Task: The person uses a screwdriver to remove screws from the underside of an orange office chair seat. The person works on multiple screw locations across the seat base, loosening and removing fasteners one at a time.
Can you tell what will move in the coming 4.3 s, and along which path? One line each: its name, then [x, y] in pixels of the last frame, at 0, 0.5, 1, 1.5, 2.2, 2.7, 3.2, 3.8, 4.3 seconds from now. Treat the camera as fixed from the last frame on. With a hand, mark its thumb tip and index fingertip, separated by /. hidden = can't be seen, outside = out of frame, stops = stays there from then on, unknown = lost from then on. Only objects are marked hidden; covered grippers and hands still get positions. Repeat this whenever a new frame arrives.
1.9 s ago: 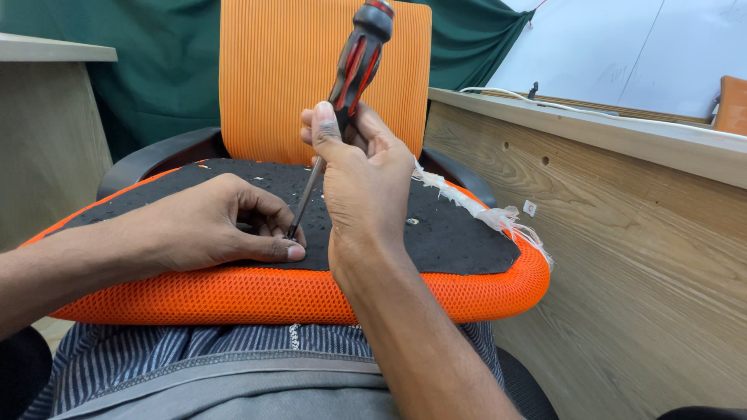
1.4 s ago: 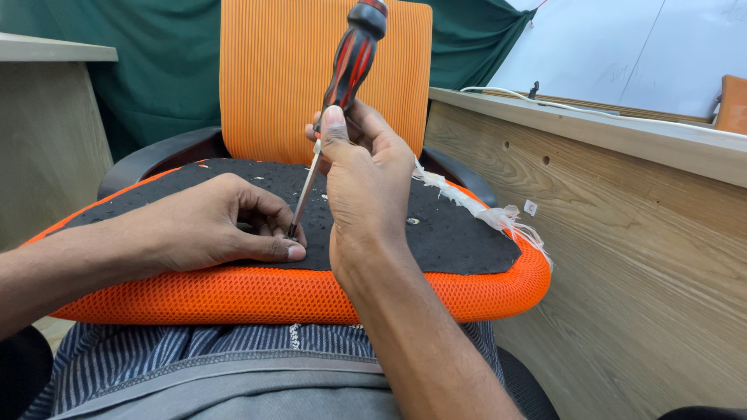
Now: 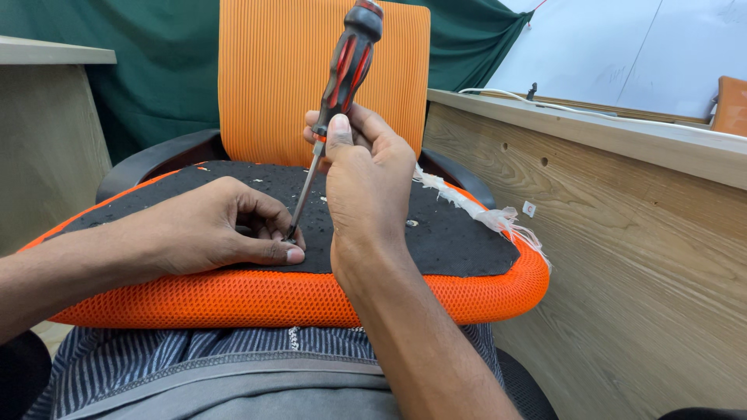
red and black screwdriver: [328, 117] [331, 118] [343, 119] [335, 115] [342, 120] [339, 116] [335, 116] [329, 113] [323, 111]
left hand: [307, 259]/[294, 263] [309, 258]/[286, 269] [304, 256]/[300, 257] [292, 260]/[307, 247] [289, 256]/[313, 247] [298, 256]/[319, 236] [295, 256]/[311, 241] stops
right hand: [332, 115]/[325, 98] [332, 113]/[325, 102] [326, 105]/[326, 107] [316, 119]/[330, 94] [337, 117]/[324, 105] [326, 112]/[321, 110] [316, 114]/[314, 108] [327, 105]/[321, 92] [321, 109]/[322, 88]

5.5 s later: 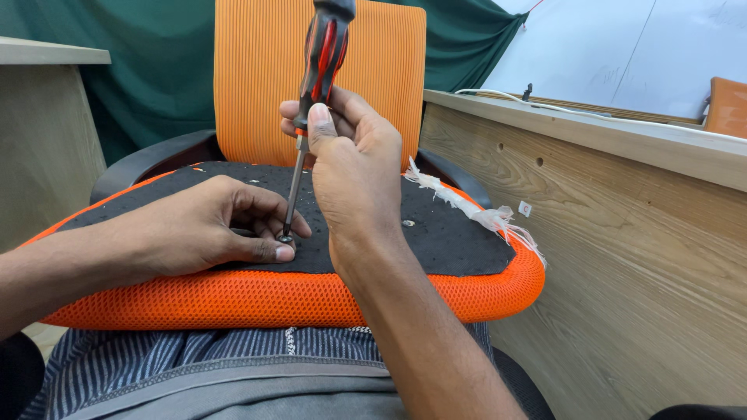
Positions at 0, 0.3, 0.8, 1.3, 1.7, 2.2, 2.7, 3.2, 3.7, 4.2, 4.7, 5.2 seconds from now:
red and black screwdriver: [309, 111] [300, 111] [299, 108] [305, 105] [310, 108] [312, 106] [307, 104] [297, 102] [306, 103] [304, 104] [343, 109] [374, 130]
left hand: [289, 255]/[303, 243] [291, 257]/[309, 245] [290, 256]/[307, 245] [287, 214]/[302, 214] [296, 213]/[296, 217] [297, 201]/[306, 213] [297, 205]/[297, 204] [288, 192]/[295, 186] [296, 199]/[299, 192] [288, 193]/[295, 187] [313, 245]/[303, 220] [298, 221]/[293, 202]
right hand: [311, 104]/[302, 85] [291, 114]/[292, 89] [294, 112]/[294, 88] [311, 111]/[302, 86] [303, 93]/[298, 82] [315, 94]/[291, 93] [292, 100]/[285, 93] [283, 96]/[283, 93] [287, 100]/[277, 102] [288, 104]/[285, 84] [329, 111]/[325, 92] [354, 118]/[361, 111]

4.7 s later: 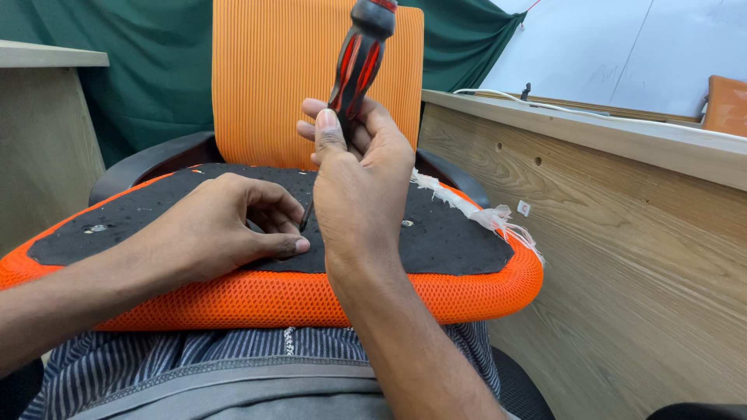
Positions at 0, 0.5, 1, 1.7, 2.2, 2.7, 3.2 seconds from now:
red and black screwdriver: [341, 113] [372, 133] [385, 126] [440, 113] [446, 123] [462, 139] [439, 139]
black screw: [296, 237] [289, 235] [282, 233] [392, 215] [407, 211] [415, 216] [403, 215]
left hand: [312, 247]/[302, 222] [296, 223]/[292, 205] [268, 171]/[269, 186] [293, 242]/[303, 234] [302, 230]/[292, 217] [416, 216]/[413, 192] [411, 203]/[412, 202]
right hand: [327, 115]/[323, 96] [352, 121]/[359, 115] [359, 122]/[368, 116] [429, 87]/[435, 106] [431, 105]/[444, 113] [443, 137]/[455, 136] [424, 144]/[432, 138]

